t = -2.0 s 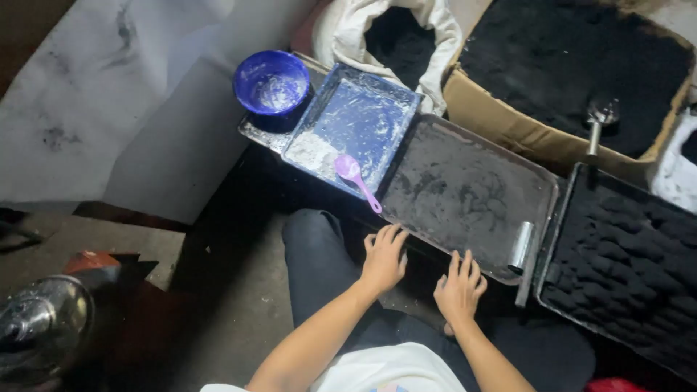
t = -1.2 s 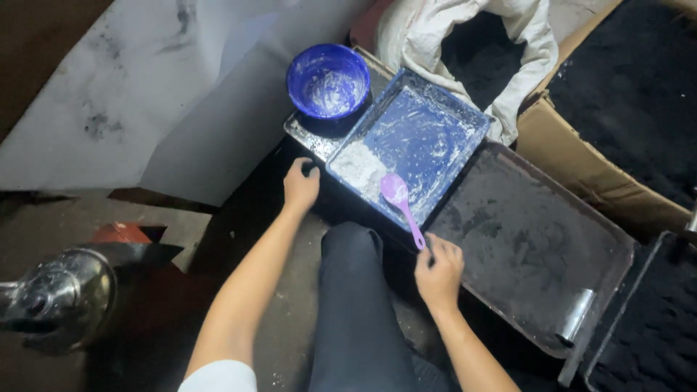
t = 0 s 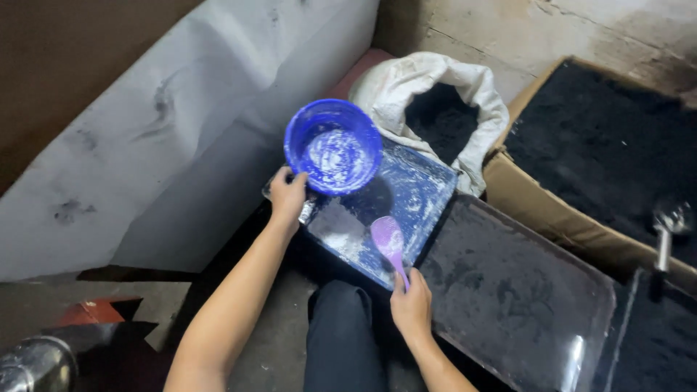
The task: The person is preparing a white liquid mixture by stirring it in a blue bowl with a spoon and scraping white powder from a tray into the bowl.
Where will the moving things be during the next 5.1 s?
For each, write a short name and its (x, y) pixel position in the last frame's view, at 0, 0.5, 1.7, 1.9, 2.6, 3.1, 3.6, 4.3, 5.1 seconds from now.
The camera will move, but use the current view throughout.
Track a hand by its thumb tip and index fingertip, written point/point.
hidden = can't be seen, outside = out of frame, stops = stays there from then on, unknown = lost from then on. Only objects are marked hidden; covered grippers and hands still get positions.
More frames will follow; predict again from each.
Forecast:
round blue plastic bowl: (333, 147) (507, 264) (527, 288) stops
purple plastic spoon: (392, 248) (532, 315) (372, 230) (367, 231) (356, 236) (363, 234) (427, 253) (554, 302) (539, 295)
left hand: (304, 174)/(301, 178) (471, 263)/(466, 266) (378, 294)/(370, 286) (361, 280)/(344, 268) (359, 274)/(344, 263) (361, 274)/(345, 264) (364, 277)/(346, 266) (371, 279)/(349, 268) (370, 277)/(349, 267)
right hand: (399, 276)/(398, 283) (525, 349)/(523, 352) (384, 248)/(387, 246) (378, 249)/(381, 247) (368, 251)/(366, 248) (375, 242)/(374, 241) (445, 282)/(438, 277) (561, 329)/(564, 328) (546, 324)/(552, 320)

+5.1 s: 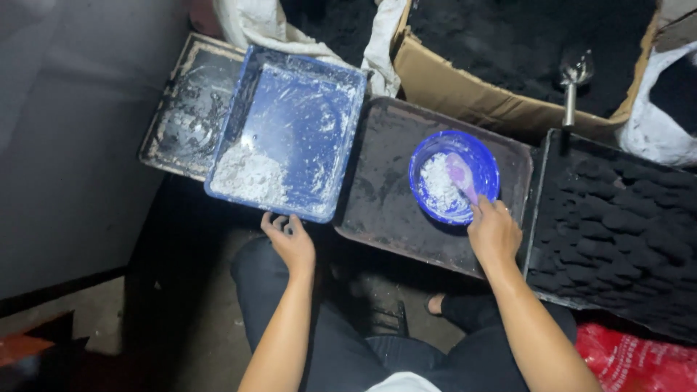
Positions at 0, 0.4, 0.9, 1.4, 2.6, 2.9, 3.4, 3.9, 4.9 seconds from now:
purple plastic spoon: (464, 181) (462, 182) (456, 188) (464, 186) (455, 184) (456, 183) (461, 197) (378, 165) (265, 179)
right hand: (473, 208)/(478, 201) (473, 210)/(476, 202) (466, 212)/(468, 208) (480, 204)/(481, 206) (473, 198)/(471, 202) (472, 198)/(471, 201) (478, 211)/(476, 217) (398, 189)/(394, 183) (282, 190)/(281, 187)

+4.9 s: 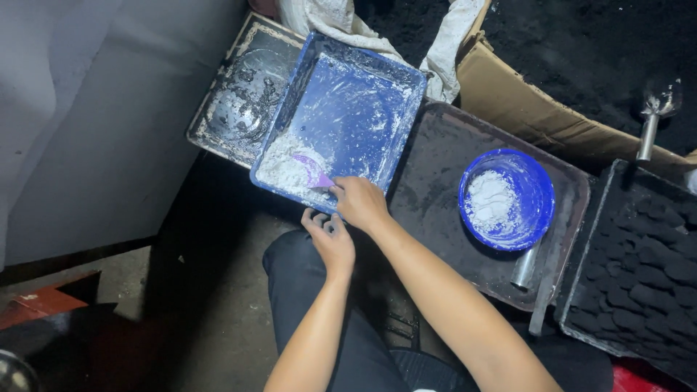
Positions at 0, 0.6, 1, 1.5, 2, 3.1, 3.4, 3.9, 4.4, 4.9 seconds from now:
purple plastic spoon: (316, 176) (328, 175) (434, 183) (531, 218) (537, 209) (513, 202) (499, 217) (508, 225) (513, 219) (512, 216)
right hand: (333, 191)/(330, 186) (346, 184)/(341, 181) (457, 217)/(450, 209) (543, 247)/(546, 240) (550, 240)/(550, 234) (533, 222)/(526, 227) (524, 239)/(516, 246) (535, 246)/(530, 249) (530, 244)/(524, 241) (523, 242)/(521, 237)

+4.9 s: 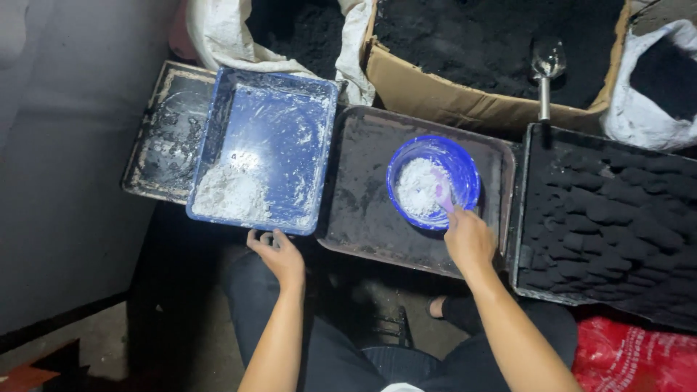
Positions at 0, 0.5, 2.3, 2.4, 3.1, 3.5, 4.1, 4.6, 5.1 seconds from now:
purple plastic spoon: (444, 195) (424, 192) (455, 202) stops
left hand: (279, 233)/(257, 231) (280, 233)/(254, 233) outside outside outside outside outside outside outside
right hand: (452, 217)/(453, 212) (446, 223)/(441, 209) (394, 317)/(392, 312) (396, 318)/(396, 311) (402, 324)/(403, 320) (402, 325)/(403, 320) (403, 322)/(405, 313) (389, 328)/(391, 324) (391, 329)/(388, 327)

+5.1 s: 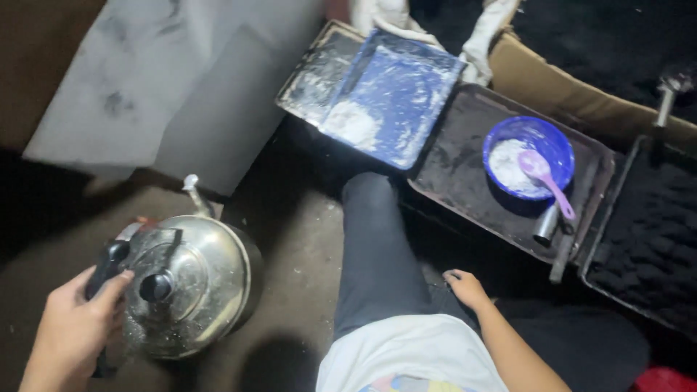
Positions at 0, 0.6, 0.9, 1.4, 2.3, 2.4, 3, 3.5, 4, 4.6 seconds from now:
steel kettle with black handle: (183, 285) (396, 168) (486, 166) (525, 162) (497, 144) (491, 143) (493, 138) (499, 141) (498, 136) (485, 136)
left hand: (132, 273)/(128, 283) (402, 137)/(376, 157) (526, 125)/(482, 148) (590, 126)/(552, 145) (584, 121)/(545, 124) (580, 123)/(542, 122) (574, 118)/(554, 112) (587, 127)/(561, 118) (579, 121)/(558, 118) (562, 122)/(546, 120)
right hand: (447, 275)/(442, 276) (463, 266)/(456, 267) (462, 264)/(457, 261) (470, 263)/(464, 261) (469, 264)/(464, 263) (472, 266)/(467, 264) (484, 263)/(477, 260) stops

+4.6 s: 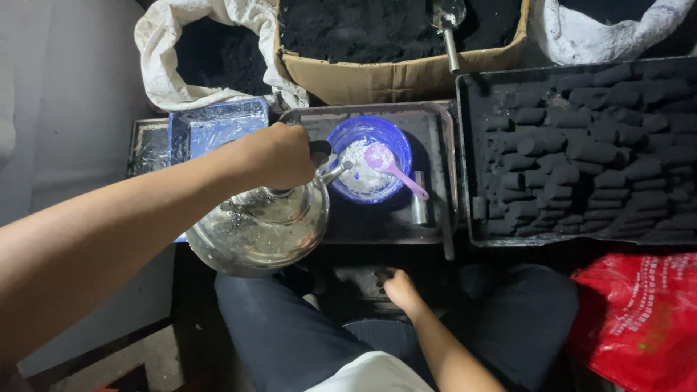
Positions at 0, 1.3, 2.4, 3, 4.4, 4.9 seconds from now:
steel kettle with black handle: (258, 209) (262, 209) (187, 290) outside outside outside
left hand: (303, 167)/(298, 166) (303, 171)/(300, 168) (149, 245)/(154, 275) outside outside outside
right hand: (381, 280)/(381, 273) (383, 283)/(380, 276) (378, 284)/(378, 281) (373, 293)/(373, 297) (416, 273)/(419, 268) unknown

